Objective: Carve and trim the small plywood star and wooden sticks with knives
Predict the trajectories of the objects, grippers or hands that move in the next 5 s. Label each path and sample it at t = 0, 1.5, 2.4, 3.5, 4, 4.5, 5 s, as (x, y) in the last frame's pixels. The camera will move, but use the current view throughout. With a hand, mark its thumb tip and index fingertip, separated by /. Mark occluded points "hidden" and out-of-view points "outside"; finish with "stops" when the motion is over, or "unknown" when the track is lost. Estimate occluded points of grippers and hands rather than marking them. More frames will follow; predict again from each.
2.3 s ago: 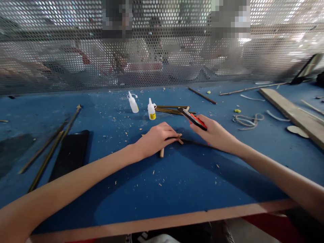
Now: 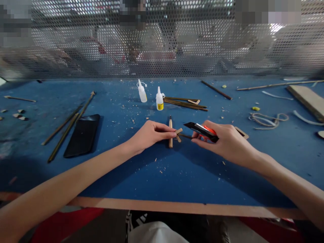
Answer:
red and black utility knife: (204, 132) (200, 133) (203, 130) (214, 125) (204, 99) (197, 112) (201, 118)
L-shaped plywood piece: (178, 134) (174, 149) (174, 148) (172, 138) (172, 141) (173, 144) (171, 148)
thin dark wooden stick: (189, 137) (203, 153) (203, 153) (197, 133) (195, 107) (205, 123) (205, 123)
left hand: (178, 135)/(178, 132) (171, 161)/(175, 153) (177, 159)/(172, 143) (174, 146)/(173, 135) (174, 150)/(177, 137) (174, 154)/(176, 139) (179, 158)/(170, 144)
right hand: (195, 139)/(199, 137) (197, 142)/(201, 143) (199, 141)/(194, 129) (202, 133)/(205, 133) (201, 108)/(205, 108) (194, 115)/(199, 117) (198, 126)/(200, 126)

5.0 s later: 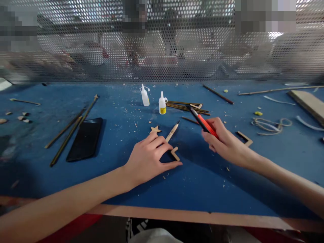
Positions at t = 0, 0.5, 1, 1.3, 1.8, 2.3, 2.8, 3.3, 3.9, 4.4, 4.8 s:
red and black utility knife: (205, 124) (198, 150) (195, 156) (194, 156) (193, 155) (193, 155) (195, 159) (195, 161) (194, 164) (194, 163) (208, 153)
left hand: (183, 164)/(173, 149) (173, 161)/(179, 153) (173, 159)/(177, 155) (173, 159)/(176, 155) (174, 157)/(177, 153) (176, 159)/(176, 154) (179, 160)/(171, 153) (180, 163)/(172, 155) (179, 163)/(171, 155) (179, 164)/(171, 158) (177, 162)/(171, 156)
right hand: (202, 131)/(203, 131) (204, 162)/(192, 143) (203, 169)/(192, 148) (203, 169)/(191, 149) (203, 168)/(190, 147) (204, 168)/(191, 148) (204, 172)/(193, 150) (202, 168)/(191, 151) (204, 174)/(192, 152) (202, 173)/(191, 152) (210, 157)/(199, 143)

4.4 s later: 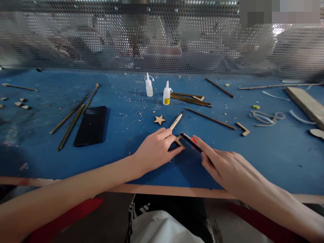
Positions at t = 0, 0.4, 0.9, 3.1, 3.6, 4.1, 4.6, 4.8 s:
red and black utility knife: (198, 147) (211, 138) (204, 147) (214, 141) (237, 128) stops
L-shaped plywood piece: (178, 141) (178, 140) (178, 140) (179, 140) (179, 139) (183, 139) stops
wooden-handled carving knife: (175, 124) (175, 124) (175, 124) (175, 124) (173, 126) (218, 114) (200, 121) (200, 121)
left hand: (184, 149)/(175, 144) (182, 147)/(176, 142) (183, 148)/(174, 143) (183, 147)/(176, 143) (183, 146)/(178, 140) (185, 147)/(184, 136) stops
right hand: (204, 156)/(195, 138) (213, 142)/(203, 131) (210, 150)/(197, 136) (220, 148)/(208, 131) (178, 127)/(175, 127) (217, 92)/(221, 107) (201, 97)/(216, 113) (200, 98)/(215, 113)

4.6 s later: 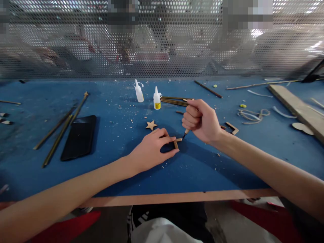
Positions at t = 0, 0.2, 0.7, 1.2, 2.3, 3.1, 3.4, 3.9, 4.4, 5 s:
wooden-handled carving knife: (190, 124) (189, 124) (189, 123) (189, 122) (203, 136) (208, 156) (210, 155) (210, 154) (207, 156) (200, 159)
right hand: (187, 101)/(203, 115) (186, 102)/(202, 116) (184, 103)/(200, 116) (184, 102)/(197, 116) (193, 125)/(193, 141) (202, 154)/(195, 151) (204, 151)/(197, 149) (203, 152)/(197, 149) (200, 154)/(195, 152) (195, 159)/(191, 159)

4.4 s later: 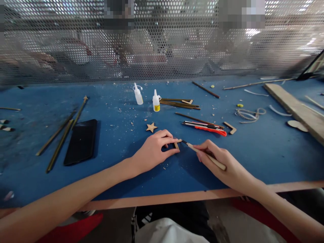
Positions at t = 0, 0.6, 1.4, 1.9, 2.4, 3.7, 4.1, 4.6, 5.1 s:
wooden-handled carving knife: (206, 156) (199, 160) (196, 160) (205, 160) (201, 160) (198, 159) (197, 159) (202, 161) (198, 161)
right hand: (199, 155)/(194, 152) (195, 160)/(190, 159) (190, 156)/(191, 158) (199, 158)/(194, 149) (196, 161)/(189, 153) (194, 158)/(187, 154) (192, 155)/(186, 149) (195, 159)/(190, 154) (193, 160)/(186, 153)

